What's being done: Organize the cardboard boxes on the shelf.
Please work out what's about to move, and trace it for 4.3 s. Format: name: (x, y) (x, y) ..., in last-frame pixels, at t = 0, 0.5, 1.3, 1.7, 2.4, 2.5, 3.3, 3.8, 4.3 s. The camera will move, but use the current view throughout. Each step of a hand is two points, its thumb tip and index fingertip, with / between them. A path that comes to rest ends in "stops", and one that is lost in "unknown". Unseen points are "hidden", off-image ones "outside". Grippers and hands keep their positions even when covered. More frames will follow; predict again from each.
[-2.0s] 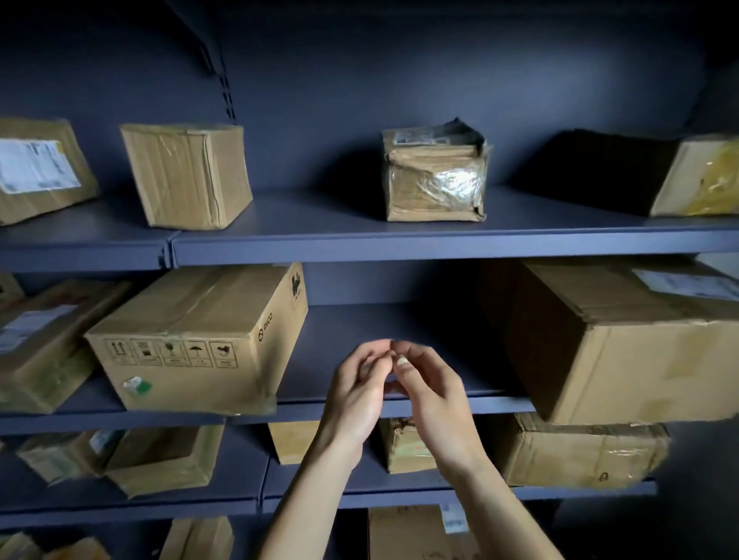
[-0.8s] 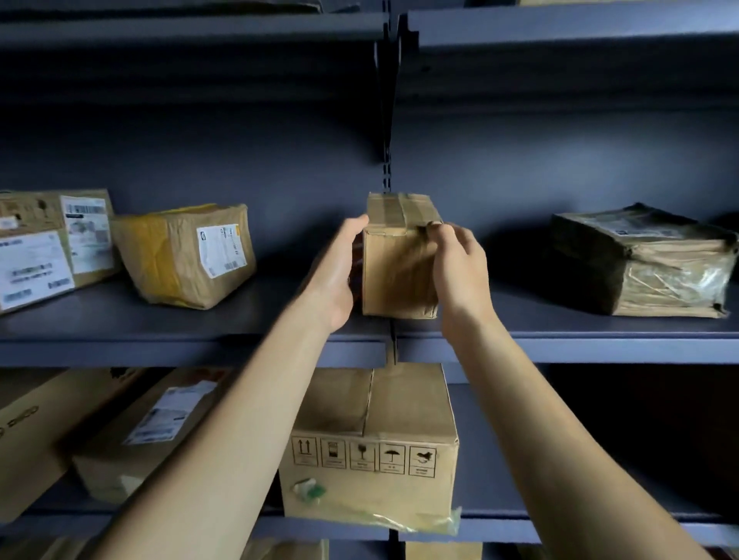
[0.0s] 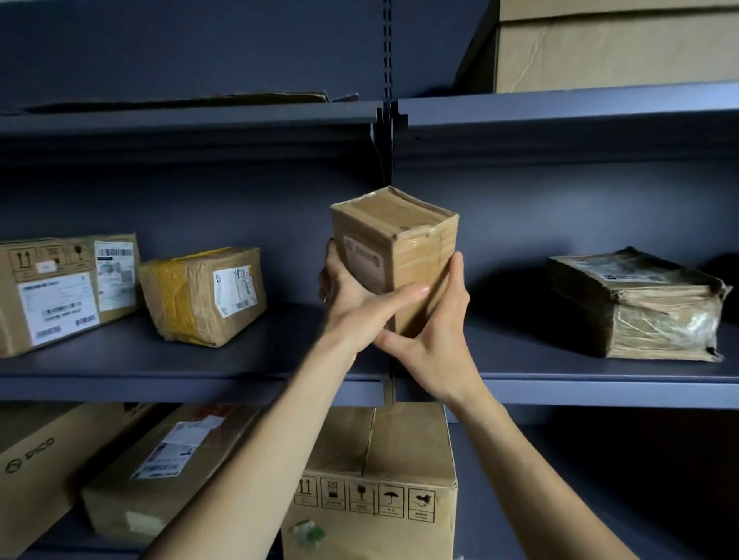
small brown cardboard box: (395, 256) (414, 265) (411, 263) (397, 279) (399, 307) stops
left hand: (431, 290)/(343, 228) (381, 285)/(380, 277) (404, 303)/(357, 266) (390, 286)/(364, 299) (387, 323)/(365, 330) (387, 323)/(365, 331) (363, 336)/(348, 320) (351, 466)/(349, 457) (334, 515)/(284, 469)
right hand: (369, 334)/(446, 256) (416, 303)/(435, 266) (431, 294)/(435, 275) (431, 287)/(421, 260) (428, 321)/(420, 308) (429, 324)/(420, 312) (437, 335)/(448, 309) (462, 470)/(451, 441) (441, 501)/(448, 489)

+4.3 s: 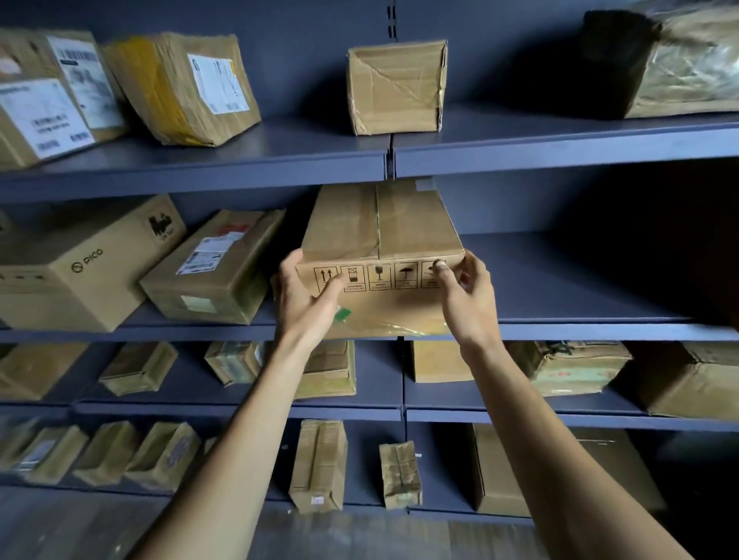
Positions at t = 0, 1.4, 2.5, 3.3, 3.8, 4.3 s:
large PICO box with green sticker: (382, 259) (436, 273) (433, 258) (441, 266) (437, 267) (429, 273)
left hand: (346, 274)/(301, 250) (414, 265)/(404, 283) (385, 294)/(370, 288) (365, 240)/(347, 234) (381, 205)/(332, 214) (363, 214)/(337, 225)
right hand: (438, 263)/(445, 254) (556, 252)/(576, 256) (538, 240)/(533, 246) (550, 206)/(543, 219) unknown

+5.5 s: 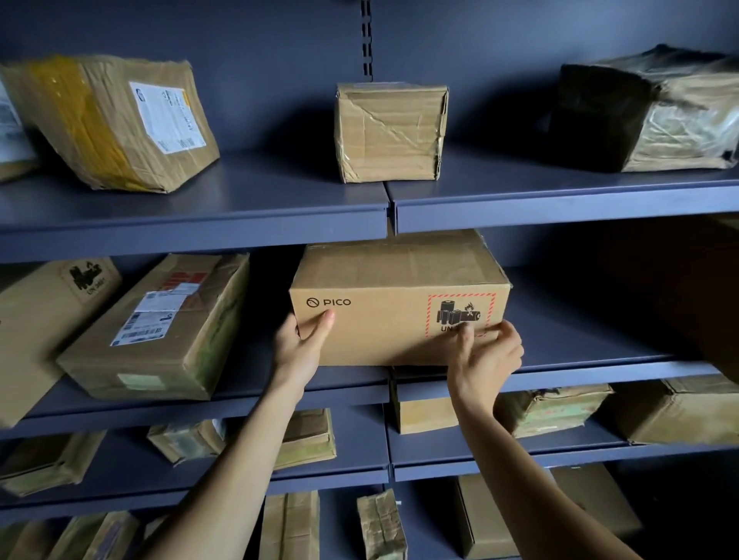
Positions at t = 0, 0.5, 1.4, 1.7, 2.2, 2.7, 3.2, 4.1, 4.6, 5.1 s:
crumpled box with yellow tape: (118, 122) (118, 122) (118, 122) (118, 122) (116, 93) (80, 27) (74, 40) (39, 26) (65, 56) (111, 124)
left hand: (333, 315)/(325, 314) (334, 319)/(328, 324) (66, 188)/(68, 179) outside (23, 91)/(47, 95) (10, 108)/outside (3, 80)/(30, 68) outside (30, 96)/(44, 88) (74, 117)/(90, 124)
right hand: (467, 324)/(496, 326) (471, 323)/(496, 318) (152, 217)/(154, 231) (98, 83)/(157, 93) (130, 104)/(203, 99) (80, 111)/(118, 86) (98, 125)/(127, 65) (59, 116)/(132, 71) (89, 107)/(139, 91) (116, 112)/(159, 111)

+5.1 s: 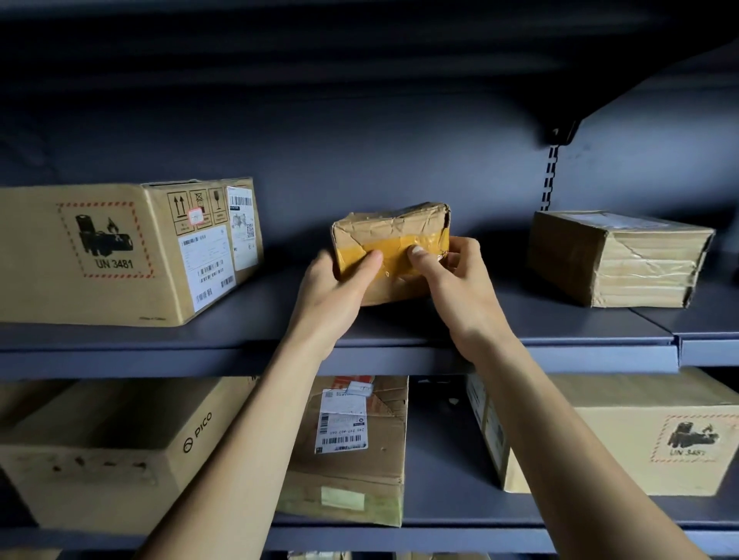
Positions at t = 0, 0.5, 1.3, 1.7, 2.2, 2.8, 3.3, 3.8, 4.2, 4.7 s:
flat box with red print and shipping label: (345, 449) (345, 449) (345, 449) (345, 431) (379, 440) (363, 428) (362, 433) (371, 456) (360, 471) outside
left hand: (379, 249)/(364, 249) (376, 260)/(361, 262) (342, 457)/(357, 449) (299, 462)/(283, 443) (309, 398)/(298, 395) (310, 427)/(283, 422) (310, 456)/(280, 449) (345, 424)/(309, 427) (309, 474)/(310, 473) outside
right hand: (413, 245)/(431, 242) (408, 255)/(432, 257) (410, 438)/(407, 428) (377, 464)/(395, 454) (439, 473)/(471, 479) (426, 428)/(449, 427) (409, 421)/(460, 429) (408, 450)/(427, 459) (420, 486)/(419, 498) outside

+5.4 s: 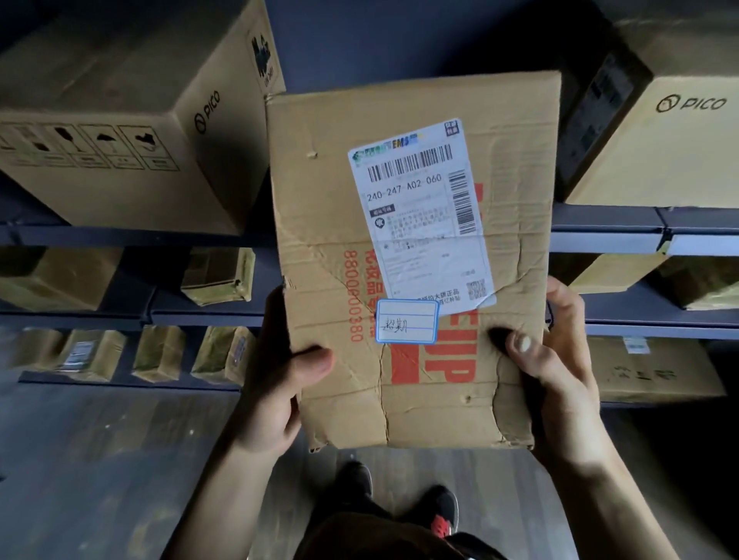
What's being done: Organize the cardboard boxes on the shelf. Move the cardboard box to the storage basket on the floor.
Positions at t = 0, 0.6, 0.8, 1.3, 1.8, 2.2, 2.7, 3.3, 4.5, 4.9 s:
flat box with red print and shipping label: (413, 263) (399, 271) (415, 283) (480, 336) (730, 496) outside outside outside outside outside
left hand: (338, 358)/(329, 305) (299, 350)/(330, 305) (292, 308)/(346, 296) (407, 344)/(414, 311) outside/(710, 435) outside outside outside outside outside
right hand: (512, 345)/(518, 289) (482, 345)/(491, 295) (482, 350)/(492, 311) (578, 401)/(574, 382) outside outside outside outside outside outside

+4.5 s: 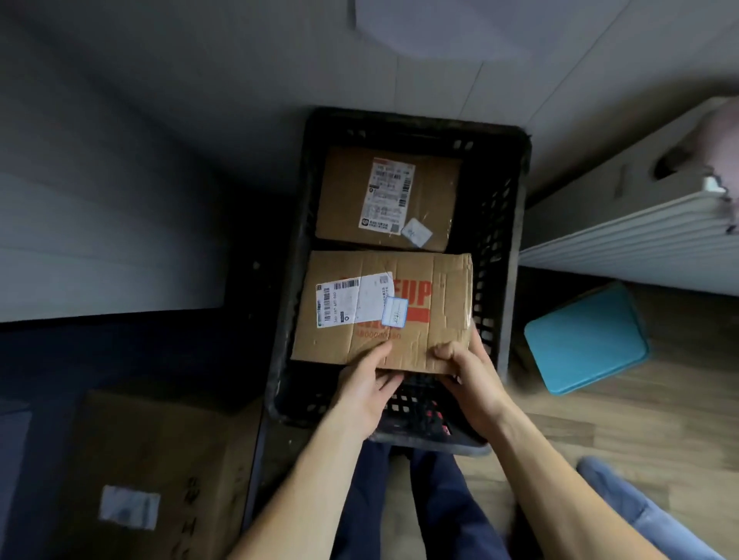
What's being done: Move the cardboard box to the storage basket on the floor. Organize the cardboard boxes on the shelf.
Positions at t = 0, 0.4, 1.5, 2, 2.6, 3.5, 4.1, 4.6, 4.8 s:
left hand: (396, 347)/(387, 345) (397, 346)/(392, 338) (367, 391)/(367, 393) outside unknown
right hand: (438, 357)/(436, 322) (441, 338)/(435, 329) (442, 371)/(457, 355) outside unknown

